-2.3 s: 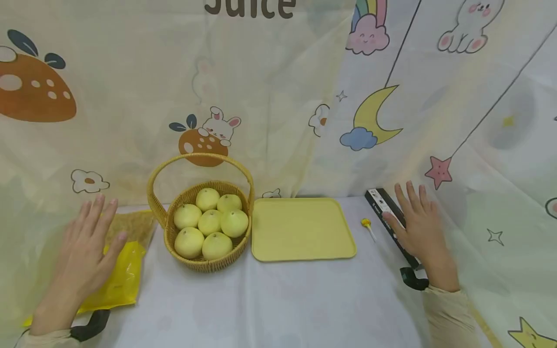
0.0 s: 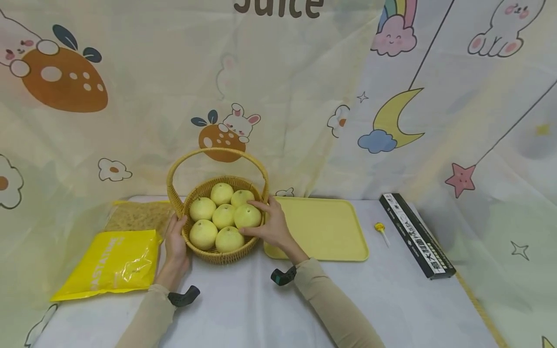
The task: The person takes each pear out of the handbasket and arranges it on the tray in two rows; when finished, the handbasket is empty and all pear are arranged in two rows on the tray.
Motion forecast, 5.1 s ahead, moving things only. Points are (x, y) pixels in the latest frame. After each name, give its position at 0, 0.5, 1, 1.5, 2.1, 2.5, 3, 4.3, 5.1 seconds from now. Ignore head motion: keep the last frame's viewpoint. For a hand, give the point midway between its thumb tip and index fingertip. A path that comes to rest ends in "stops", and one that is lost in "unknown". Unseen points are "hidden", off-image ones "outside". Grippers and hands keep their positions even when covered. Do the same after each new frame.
yellow-green pear: (247, 217) (257, 207) (268, 203) (292, 190) (288, 192) (283, 195) (281, 198) stops
right hand: (245, 217) (258, 206) (269, 199) (293, 186) (287, 188) (284, 192) (280, 194) (289, 178) (248, 196)

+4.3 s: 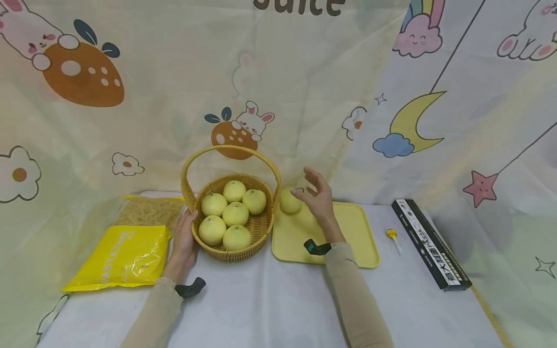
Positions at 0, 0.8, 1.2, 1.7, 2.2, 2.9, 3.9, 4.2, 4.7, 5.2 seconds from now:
yellow-green pear: (237, 239) (237, 239) (237, 239) (237, 239) (235, 237) (233, 235) (242, 225) (256, 217) (277, 208) (312, 191)
right hand: (301, 179) (260, 197) (236, 217) (231, 228) (227, 237) (226, 233) (233, 225) (249, 216) (270, 207) (307, 187)

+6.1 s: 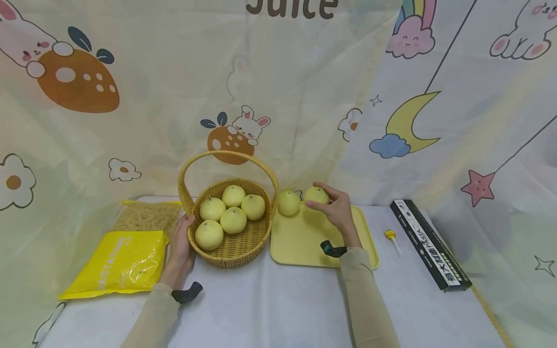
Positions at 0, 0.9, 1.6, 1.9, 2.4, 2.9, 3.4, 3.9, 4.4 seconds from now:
right hand: (313, 193) (308, 199) (309, 199) (309, 200) (310, 200) (314, 194) (316, 179) (288, 190) (236, 216)

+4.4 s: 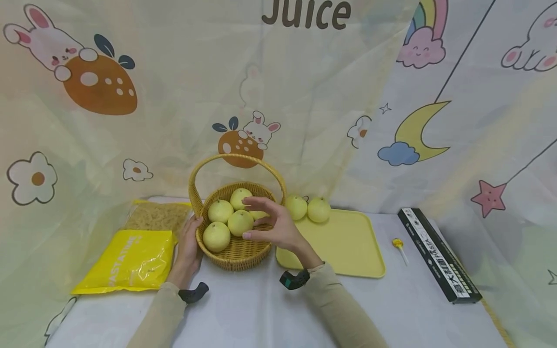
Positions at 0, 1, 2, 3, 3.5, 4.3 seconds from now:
yellow-green pear: (217, 237) (217, 237) (220, 243) (225, 238) (242, 222) (286, 205)
right hand: (245, 218) (215, 235) (216, 244) (219, 237) (237, 220) (284, 203)

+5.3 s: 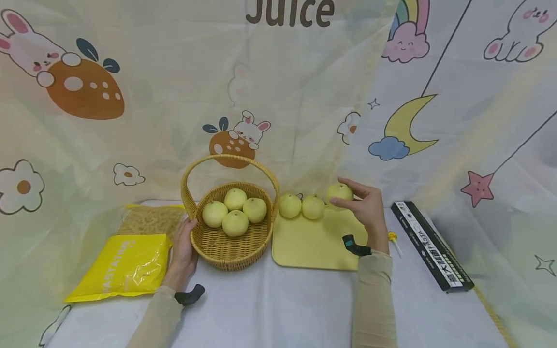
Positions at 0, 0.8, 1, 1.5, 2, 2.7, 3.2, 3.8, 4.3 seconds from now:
yellow-green pear: (339, 196) (340, 207) stops
right hand: (338, 188) (340, 200) (339, 201) (339, 200) (340, 199) (342, 176) (306, 182) (235, 216) (232, 221)

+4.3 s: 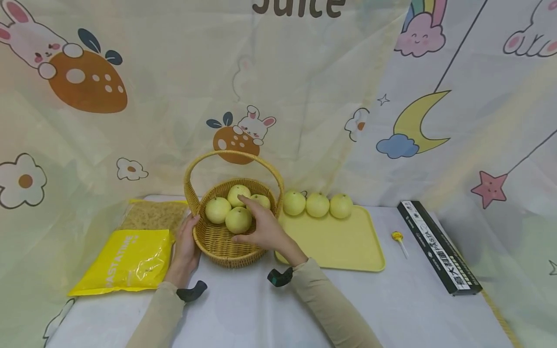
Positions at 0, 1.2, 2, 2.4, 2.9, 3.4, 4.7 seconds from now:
yellow-green pear: (238, 220) (239, 229) (245, 227) (250, 220) (267, 209) (306, 196) (369, 204)
right hand: (235, 219) (236, 232) (239, 227) (245, 218) (262, 207) (304, 191) (372, 195)

